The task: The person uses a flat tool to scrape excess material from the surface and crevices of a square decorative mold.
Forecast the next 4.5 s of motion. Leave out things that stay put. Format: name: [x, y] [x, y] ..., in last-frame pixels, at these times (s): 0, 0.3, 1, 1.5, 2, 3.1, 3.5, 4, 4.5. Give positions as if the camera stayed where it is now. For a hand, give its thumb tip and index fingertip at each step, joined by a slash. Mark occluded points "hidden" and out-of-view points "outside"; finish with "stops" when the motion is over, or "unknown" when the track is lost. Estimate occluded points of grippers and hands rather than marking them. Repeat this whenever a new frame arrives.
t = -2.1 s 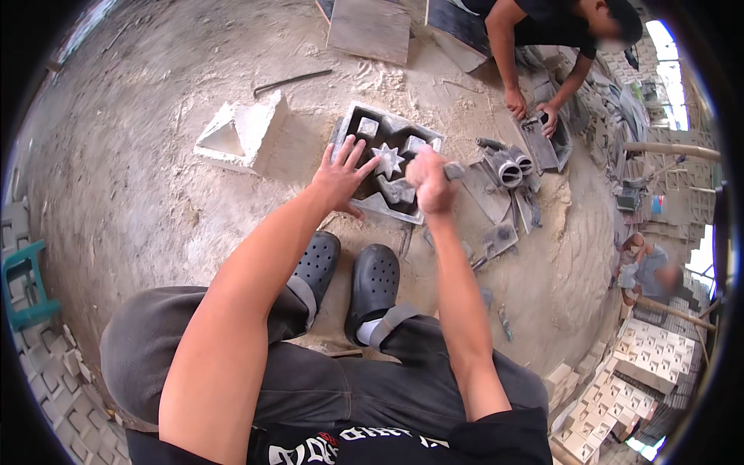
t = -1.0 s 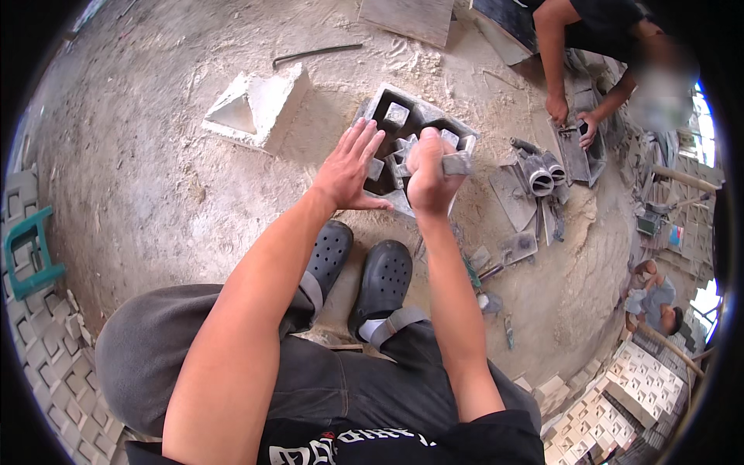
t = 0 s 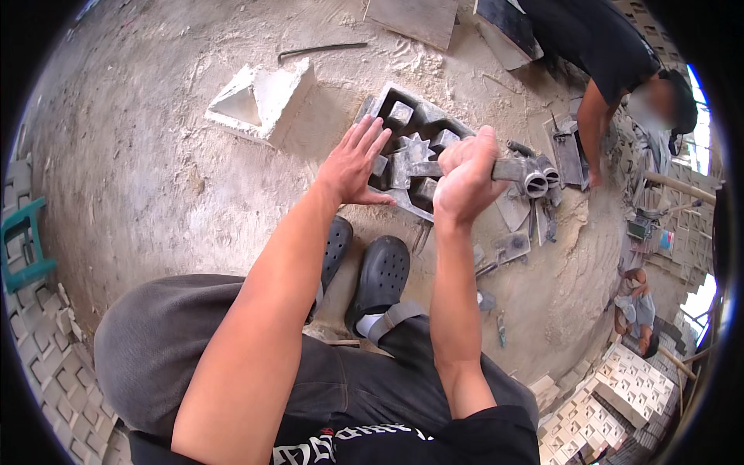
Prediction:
flat metal tamping tool with square head: [439, 170] [435, 172] [453, 171] [436, 166] [443, 165] [454, 190] [450, 187] [476, 177] [520, 183]
right hand: [487, 132]/[464, 165] [480, 135]/[457, 165] [499, 135]/[481, 175] [450, 129]/[432, 156] [466, 131]/[442, 159] [472, 159]/[458, 188] [458, 155]/[450, 186] [511, 140]/[504, 183] [555, 154]/[532, 193]

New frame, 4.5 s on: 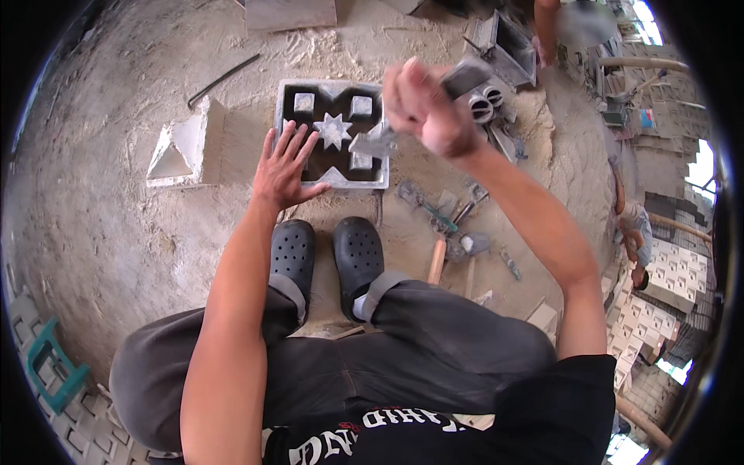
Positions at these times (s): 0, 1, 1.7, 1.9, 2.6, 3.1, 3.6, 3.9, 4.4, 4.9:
flat metal tamping tool with square head: [401, 119] [407, 172] [397, 164] [402, 168] [371, 146] [373, 142] [420, 124] [453, 95] [442, 107] [397, 104]
left hand: [329, 188]/[316, 133] [316, 212]/[309, 140] [334, 202]/[314, 137] stops
right hand: [417, 69]/[428, 122] [420, 184]/[423, 195] [432, 135]/[437, 174] [459, 128]/[451, 173] [391, 122]/[390, 148] [382, 123]/[389, 146] [496, 86]/[486, 132] [511, 54]/[495, 97] [464, 83]/[456, 115] [394, 85]/[396, 113]

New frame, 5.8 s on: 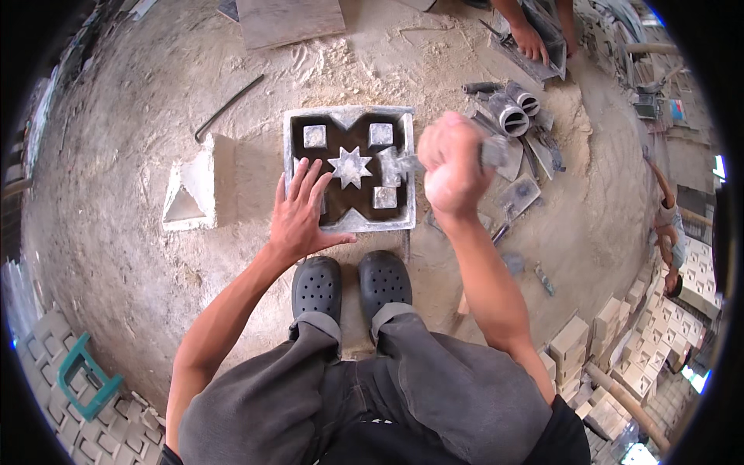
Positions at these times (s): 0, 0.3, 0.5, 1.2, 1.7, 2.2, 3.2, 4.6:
flat metal tamping tool with square head: [425, 160] [419, 155] [430, 166] [425, 165] [414, 164] [414, 185] [409, 181] [411, 122]
right hand: [446, 121]/[443, 161] [426, 128]/[437, 166] [425, 146]/[433, 173] [414, 143]/[430, 173] [406, 144]/[421, 173] [452, 150]/[461, 199] [429, 151]/[449, 187] [393, 109]/[411, 145]

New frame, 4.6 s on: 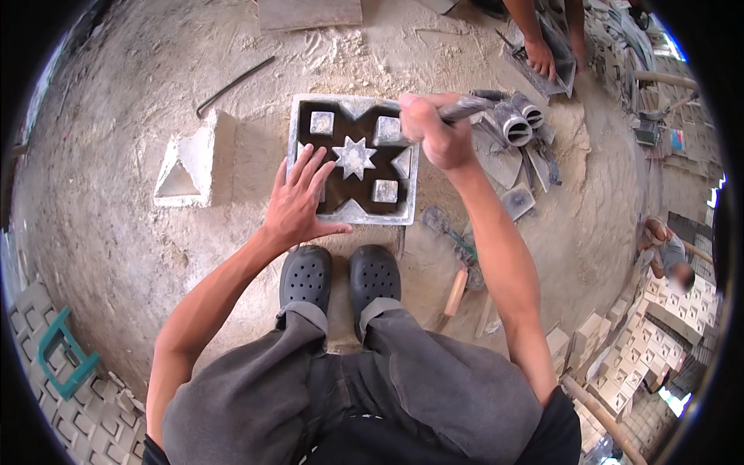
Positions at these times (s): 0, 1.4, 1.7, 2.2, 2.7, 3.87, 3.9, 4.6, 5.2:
flat metal tamping tool with square head: [424, 121] [426, 149] [430, 153] [461, 127] [451, 111] [405, 107] [404, 109] [399, 103] [394, 115]
right hand: [409, 106]/[421, 143] [427, 133]/[429, 156] [433, 138]/[442, 161] [559, 88]/[535, 135] [559, 74]/[525, 118] [415, 74]/[429, 111] [418, 74]/[431, 111] [425, 63]/[424, 103] [395, 90]/[417, 116]

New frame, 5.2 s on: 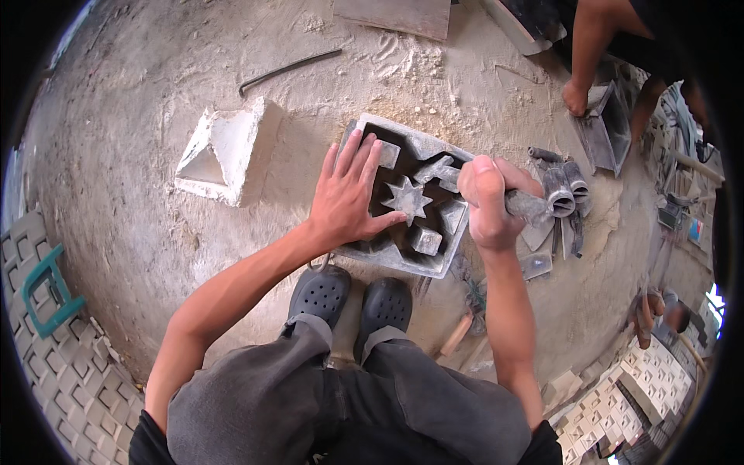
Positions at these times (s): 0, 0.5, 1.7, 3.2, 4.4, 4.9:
flat metal tamping tool with square head: [474, 188] [493, 181] [521, 183] [498, 205] [476, 197] [461, 172]
right hand: [485, 163]/[496, 197] [532, 165]/[525, 201] [587, 152]/[563, 198] [558, 198]/[535, 220] [506, 193]/[501, 206] [460, 146]/[465, 177]

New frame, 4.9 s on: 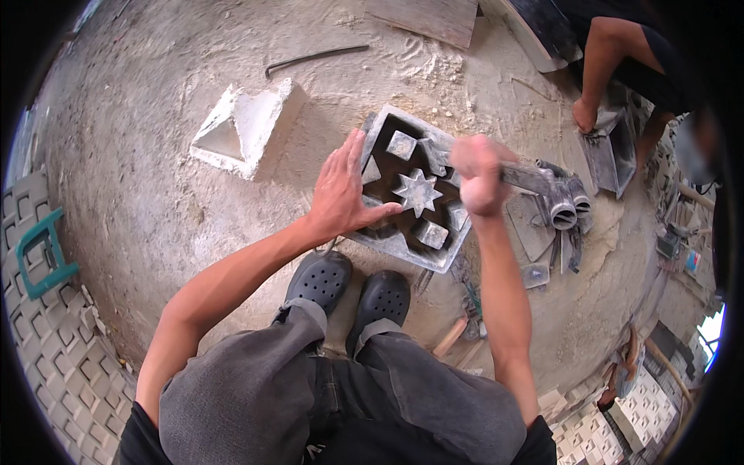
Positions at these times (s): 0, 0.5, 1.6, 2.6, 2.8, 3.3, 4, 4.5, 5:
flat metal tamping tool with square head: [474, 166] [477, 150] [485, 182] [453, 157] [460, 168] [462, 168] [446, 215] [427, 202] [391, 190]
right hand: [476, 142]/[477, 172] [486, 109]/[479, 151] [569, 161]/[529, 199] [481, 112]/[499, 168] [490, 114]/[507, 179] [489, 107]/[500, 159] [463, 178]/[517, 236] [408, 165]/[458, 215] [379, 150]/[423, 189]

